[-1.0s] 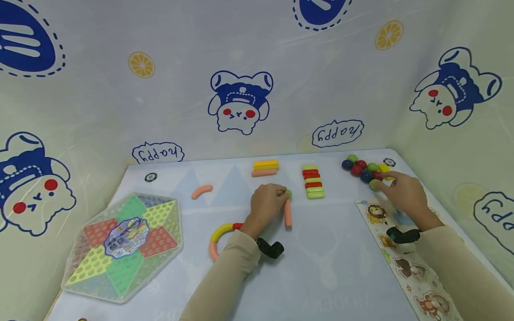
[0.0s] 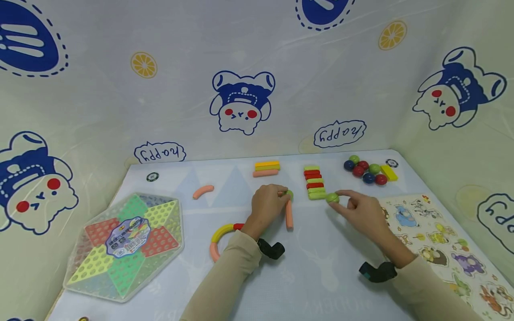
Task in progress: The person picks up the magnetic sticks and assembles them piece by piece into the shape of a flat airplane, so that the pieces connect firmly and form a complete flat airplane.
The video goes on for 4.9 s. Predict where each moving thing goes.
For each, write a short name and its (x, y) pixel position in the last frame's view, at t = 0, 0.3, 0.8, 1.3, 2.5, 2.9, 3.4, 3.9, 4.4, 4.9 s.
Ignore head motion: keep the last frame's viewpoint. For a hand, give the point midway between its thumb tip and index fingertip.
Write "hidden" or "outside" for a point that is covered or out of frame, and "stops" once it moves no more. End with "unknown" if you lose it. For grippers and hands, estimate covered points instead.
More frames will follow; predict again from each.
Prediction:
green magnetic ball: (333, 199) (301, 225) (291, 235) (295, 232) (290, 227) stops
short green magnetic stick: (317, 196) (317, 196) (317, 196) (317, 196) (317, 196) (317, 196) (319, 198) (290, 207) (272, 222) (277, 224)
left hand: (288, 194) (289, 193) (288, 193) (263, 223) (262, 230) (263, 229) stops
right hand: (333, 200) (300, 228) (289, 238) (291, 235) (294, 225) (314, 199) (321, 200) (290, 209) (275, 226) (278, 226)

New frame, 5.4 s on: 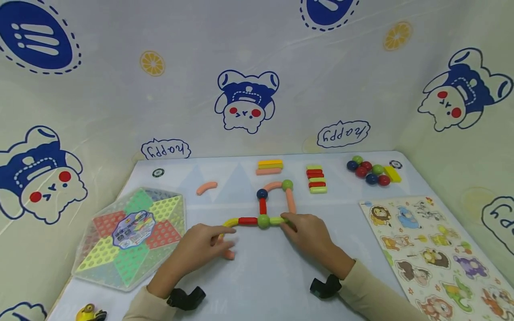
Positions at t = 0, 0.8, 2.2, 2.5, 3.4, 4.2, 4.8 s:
short green magnetic stick: (318, 190) (318, 190) (318, 190) (321, 193) (250, 257) (244, 268) (240, 274)
left hand: (234, 240) (233, 259) (235, 261) stops
right hand: (279, 223) (278, 223) (320, 192) (323, 195) (251, 258) (244, 264) (244, 273)

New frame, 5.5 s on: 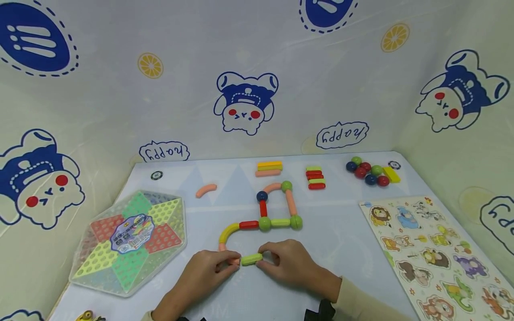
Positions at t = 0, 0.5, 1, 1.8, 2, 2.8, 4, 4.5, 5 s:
red magnetic ball: (383, 180) (383, 180) (383, 180) (383, 180) (382, 181) (377, 183) (272, 261) stops
right hand: (255, 262) (254, 264) (267, 240) (379, 181) (384, 184) (378, 185) (271, 264) stops

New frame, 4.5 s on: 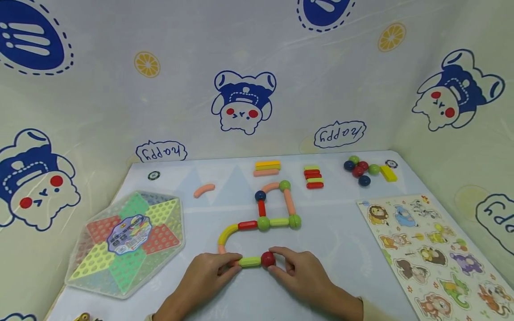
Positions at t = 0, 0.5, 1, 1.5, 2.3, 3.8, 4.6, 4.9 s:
short red magnetic stick: (315, 185) (315, 185) (315, 185) (315, 185) (314, 185) (285, 266) (269, 281) (270, 280)
left hand: (240, 266) (247, 266) (269, 262) (268, 264) (268, 263) stops
right hand: (267, 263) (267, 263) (271, 261) (318, 201) (317, 185) (284, 272) (267, 295) (266, 290)

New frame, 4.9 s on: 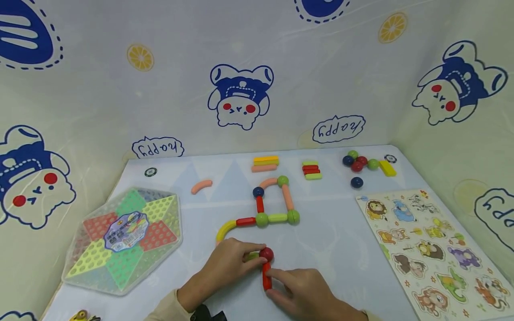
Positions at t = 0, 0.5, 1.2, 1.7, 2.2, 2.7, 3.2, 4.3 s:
dark blue magnetic ball: (357, 182) (357, 182) (357, 182) (357, 183) (356, 183) (339, 188) (276, 281) (272, 301)
right hand: (264, 287) (265, 286) (290, 247) (355, 181) (357, 185) (337, 190) (277, 282) (268, 304)

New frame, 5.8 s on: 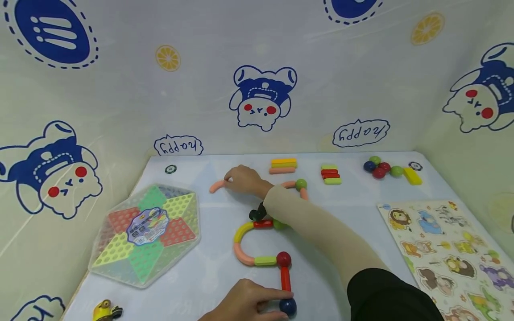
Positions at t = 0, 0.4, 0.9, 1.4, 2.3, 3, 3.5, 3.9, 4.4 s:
curved pink magnetic stick: (219, 185) (236, 188) (310, 240) (318, 262) (315, 317) stops
left hand: (287, 308) (288, 308) (287, 308) (289, 308) (288, 309) (300, 316) (304, 320) stops
right hand: (222, 183) (240, 190) (313, 241) (319, 268) (319, 318) outside (320, 316) (366, 193) (378, 172)

